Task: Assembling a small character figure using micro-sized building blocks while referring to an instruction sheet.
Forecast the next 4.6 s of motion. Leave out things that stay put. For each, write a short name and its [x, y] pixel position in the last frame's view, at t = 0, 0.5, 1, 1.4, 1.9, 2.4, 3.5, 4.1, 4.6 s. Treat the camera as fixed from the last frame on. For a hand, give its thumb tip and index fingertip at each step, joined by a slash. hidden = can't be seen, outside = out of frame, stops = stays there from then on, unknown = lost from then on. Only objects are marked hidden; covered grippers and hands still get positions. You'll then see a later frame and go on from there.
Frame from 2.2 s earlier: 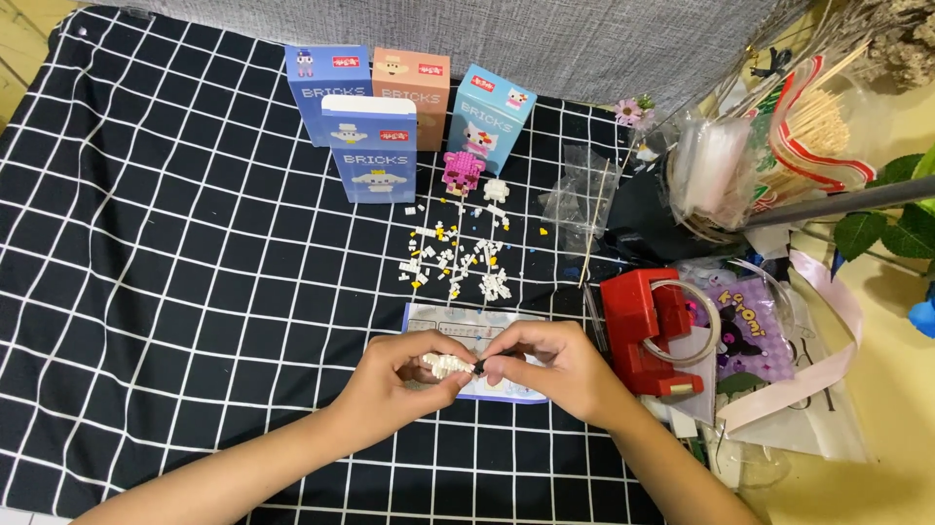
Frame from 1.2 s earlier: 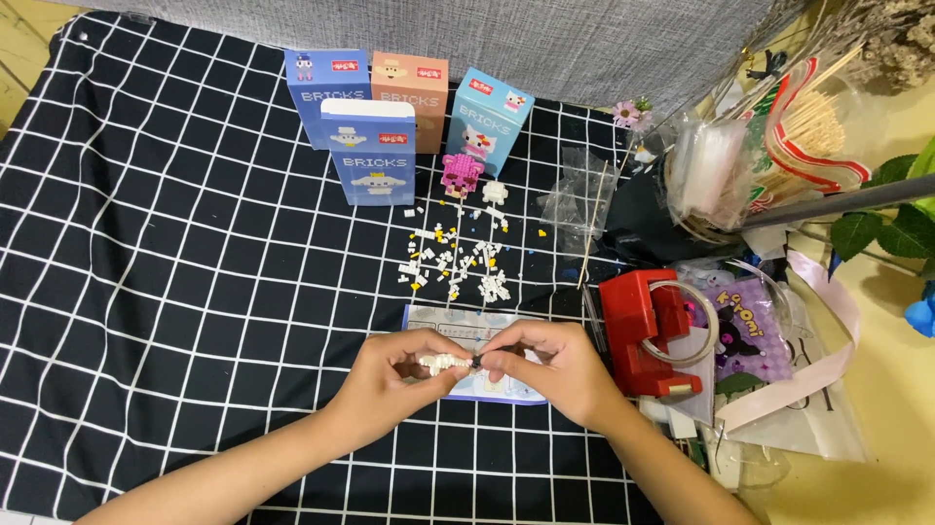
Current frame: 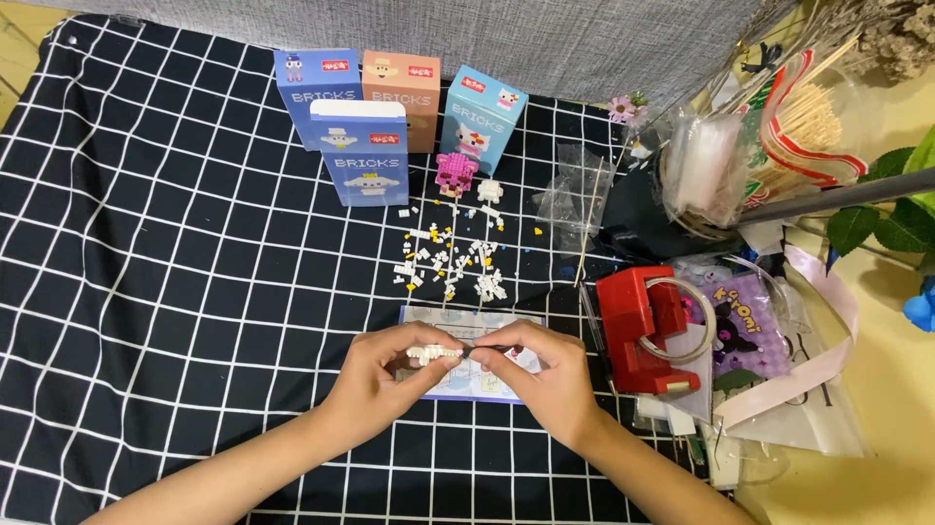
partly built white brick figure: [432, 353] [433, 356] [426, 356] [423, 364] [418, 373] [418, 374] [413, 325] [431, 353] [430, 391]
small black brick separator tool: [472, 350] [471, 353] [471, 359] [471, 364] [463, 369] [465, 370] [487, 366] hidden hidden
left hand: [456, 362]/[462, 350] [456, 367]/[466, 350] [454, 367]/[459, 357] [453, 373]/[457, 357] [450, 379]/[451, 364] [448, 378]/[451, 365] [441, 331]/[447, 327] [460, 365]/[467, 355] [450, 401]/[445, 379]
right hand: [475, 358]/[477, 347] [476, 356]/[474, 350] [471, 369]/[482, 356] [468, 374]/[478, 362] [468, 378]/[462, 362] [468, 379]/[461, 361] [477, 371]/[477, 362] [467, 375]/[465, 354] [468, 403]/[468, 397]

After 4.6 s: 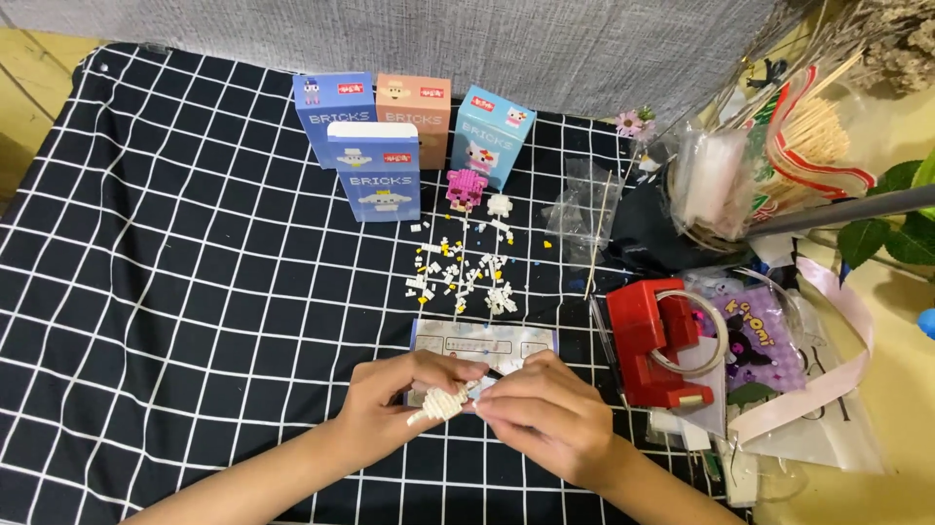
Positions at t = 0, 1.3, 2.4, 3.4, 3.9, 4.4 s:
partly built white brick figure: [441, 404] [456, 383] [472, 369] [470, 371] [477, 379] [463, 355]
left hand: [461, 414]/[456, 392] [481, 420]/[454, 396] [473, 386]/[484, 382] [472, 385]/[466, 386] [478, 392]/[472, 397] [460, 359]/[459, 365]
right hand: [479, 416]/[479, 410] [478, 390]/[475, 381] [493, 372]/[489, 366] [488, 379]/[483, 369] [488, 388]/[484, 384] [505, 360]/[492, 346]

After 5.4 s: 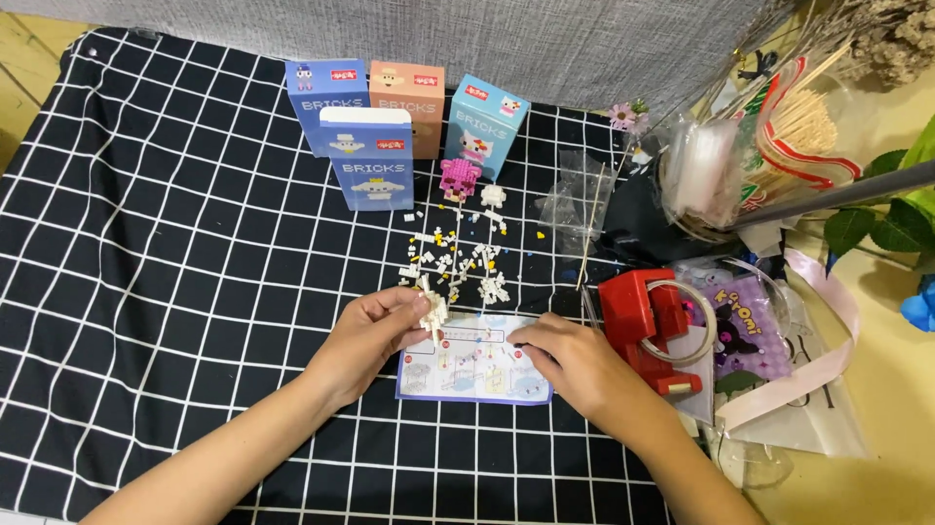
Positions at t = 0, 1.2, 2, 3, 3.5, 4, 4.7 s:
partly built white brick figure: [432, 311] [429, 314] [434, 313] [437, 301] [442, 300] [443, 301] [451, 328]
left hand: [425, 303]/[437, 303] [426, 299]/[436, 301] [436, 316]/[437, 295] [434, 328]/[437, 287] [439, 321]/[442, 287] [438, 323]/[441, 289] [440, 337]/[446, 314]
right hand: [527, 351]/[508, 342] [497, 344]/[488, 343] [483, 356]/[484, 363] [510, 356]/[509, 357] [512, 357]/[512, 359] [502, 345]/[502, 349] [494, 348]/[493, 352]

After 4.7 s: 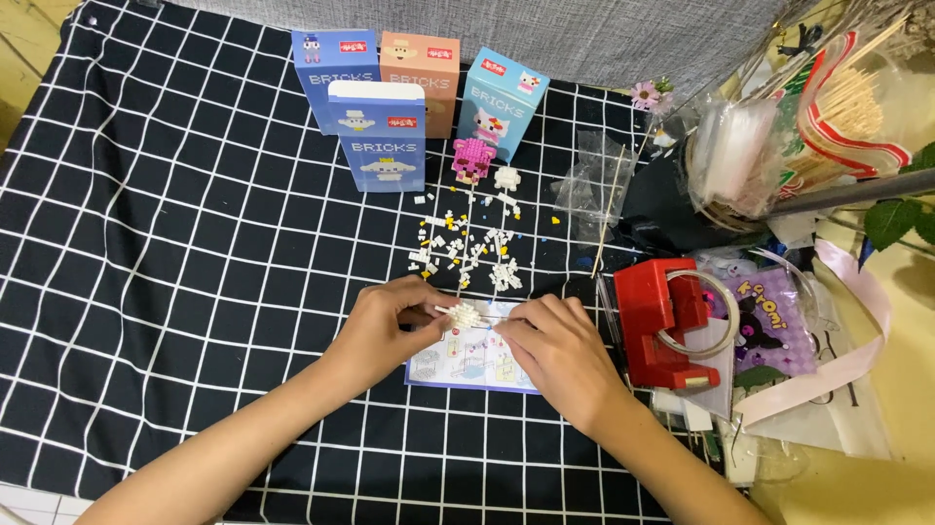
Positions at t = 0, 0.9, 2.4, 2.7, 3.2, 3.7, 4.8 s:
left hand: [451, 324]/[457, 300] [431, 311]/[456, 294] [445, 302]/[463, 309] [445, 303]/[463, 308] [442, 301]/[453, 303] [444, 303]/[450, 305] [473, 367]/[480, 356]
right hand: [507, 336]/[504, 340] [499, 342]/[497, 344] [507, 368]/[503, 357] [508, 363]/[505, 358] [496, 373]/[498, 360] [495, 370]/[501, 376] [488, 377]/[494, 370]

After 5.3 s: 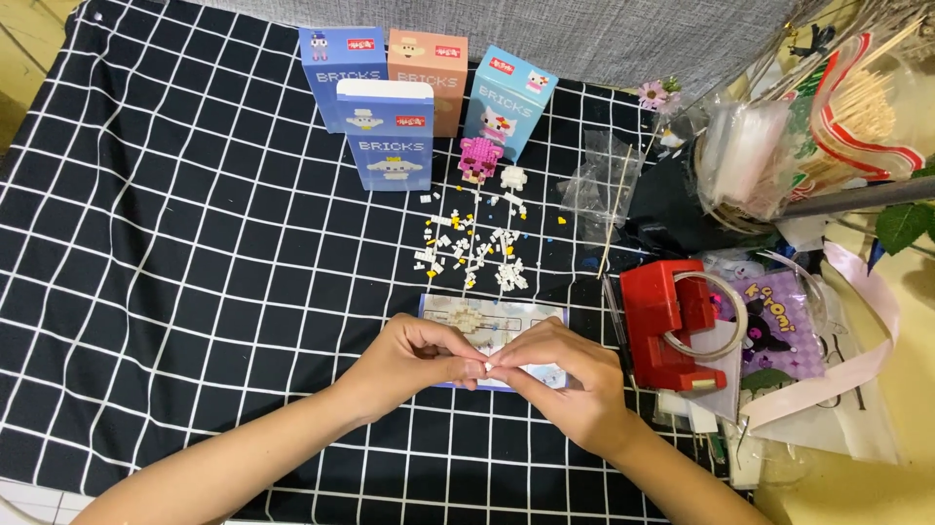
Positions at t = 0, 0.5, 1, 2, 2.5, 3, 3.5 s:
tiny white brick piece: [488, 365] [486, 364] [494, 342] [485, 356] [483, 360] [521, 322] [508, 330]
left hand: [480, 369]/[489, 363] [481, 371]/[486, 370] [477, 361]/[497, 346] [483, 361]/[491, 353] [476, 367]/[488, 361] [443, 348]/[444, 309] [446, 328]/[444, 313]
right hand: [491, 379]/[499, 364] [490, 376]/[499, 359] [496, 356]/[506, 333] [493, 359]/[484, 350] [487, 376]/[485, 365] [525, 334]/[522, 319] [515, 340]/[509, 328]

